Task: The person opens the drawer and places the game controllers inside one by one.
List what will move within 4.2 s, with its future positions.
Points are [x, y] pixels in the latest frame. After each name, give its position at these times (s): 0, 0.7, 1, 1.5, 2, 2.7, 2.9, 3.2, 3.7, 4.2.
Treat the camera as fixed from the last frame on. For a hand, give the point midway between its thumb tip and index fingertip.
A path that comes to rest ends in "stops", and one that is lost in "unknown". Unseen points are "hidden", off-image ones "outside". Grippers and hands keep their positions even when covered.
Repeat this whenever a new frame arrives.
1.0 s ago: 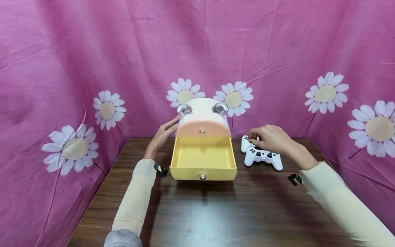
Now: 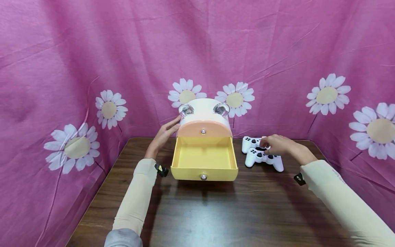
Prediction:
white game controller: [264, 158] [264, 158] [264, 158] [264, 159] [264, 158] [264, 157] [265, 155] [266, 152] [265, 146] [263, 141]
right hand: [268, 153] [267, 157] [267, 160] [267, 160] [267, 160] [268, 159] [267, 156] [267, 154] [266, 150] [264, 144]

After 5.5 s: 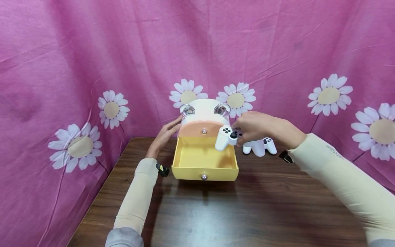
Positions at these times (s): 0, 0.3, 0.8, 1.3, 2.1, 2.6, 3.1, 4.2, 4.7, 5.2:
white game controller: [240, 138] [232, 138] [221, 140] [212, 142] [204, 149] [201, 151] [204, 154] stops
right hand: [247, 142] [238, 142] [224, 142] [214, 145] [205, 151] [203, 154] [206, 155] [209, 147] [212, 155] [215, 171]

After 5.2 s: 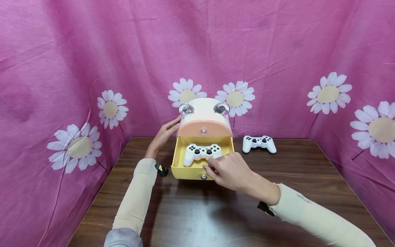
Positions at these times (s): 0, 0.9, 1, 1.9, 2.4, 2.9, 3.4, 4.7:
white game controller: [203, 154] [203, 154] [203, 154] [203, 154] [203, 152] [203, 147] [204, 143] hidden
yellow drawer: [204, 163] [204, 163] [204, 163] [204, 163] [204, 162] [204, 157] [204, 153] [204, 144]
right hand: [214, 170] [211, 182] [211, 183] [209, 181] [209, 179] [209, 171] [210, 164] [209, 149]

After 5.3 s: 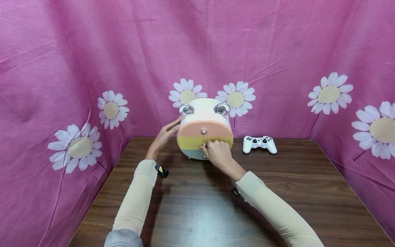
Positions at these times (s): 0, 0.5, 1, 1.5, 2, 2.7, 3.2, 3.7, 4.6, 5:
pale green drawer: [204, 155] [204, 155] [204, 155] [204, 155] [204, 156] [205, 159] [205, 162] [205, 166] [205, 170] [205, 171]
right hand: [209, 149] [213, 159] [209, 161] [209, 160] [210, 161] [210, 168] [210, 176] [209, 184] [210, 193] [210, 194]

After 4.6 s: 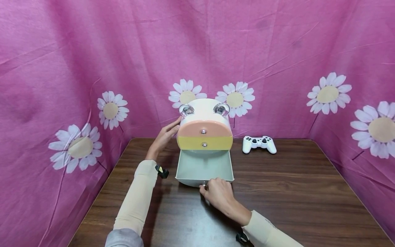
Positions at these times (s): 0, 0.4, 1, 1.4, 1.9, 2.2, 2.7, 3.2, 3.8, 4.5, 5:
right hand: [210, 193] [210, 194] [211, 194] [212, 194] [217, 178] [230, 163] [246, 146] [255, 139] [260, 136] [263, 137] [263, 140]

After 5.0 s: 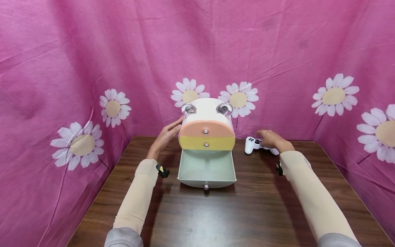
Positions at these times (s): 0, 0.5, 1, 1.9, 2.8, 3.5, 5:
white game controller: [262, 145] [262, 148] [262, 149] [261, 150] [261, 146] [252, 146] [221, 149]
right hand: [265, 141] [266, 145] [266, 149] [265, 150] [263, 148] [253, 147] [226, 151]

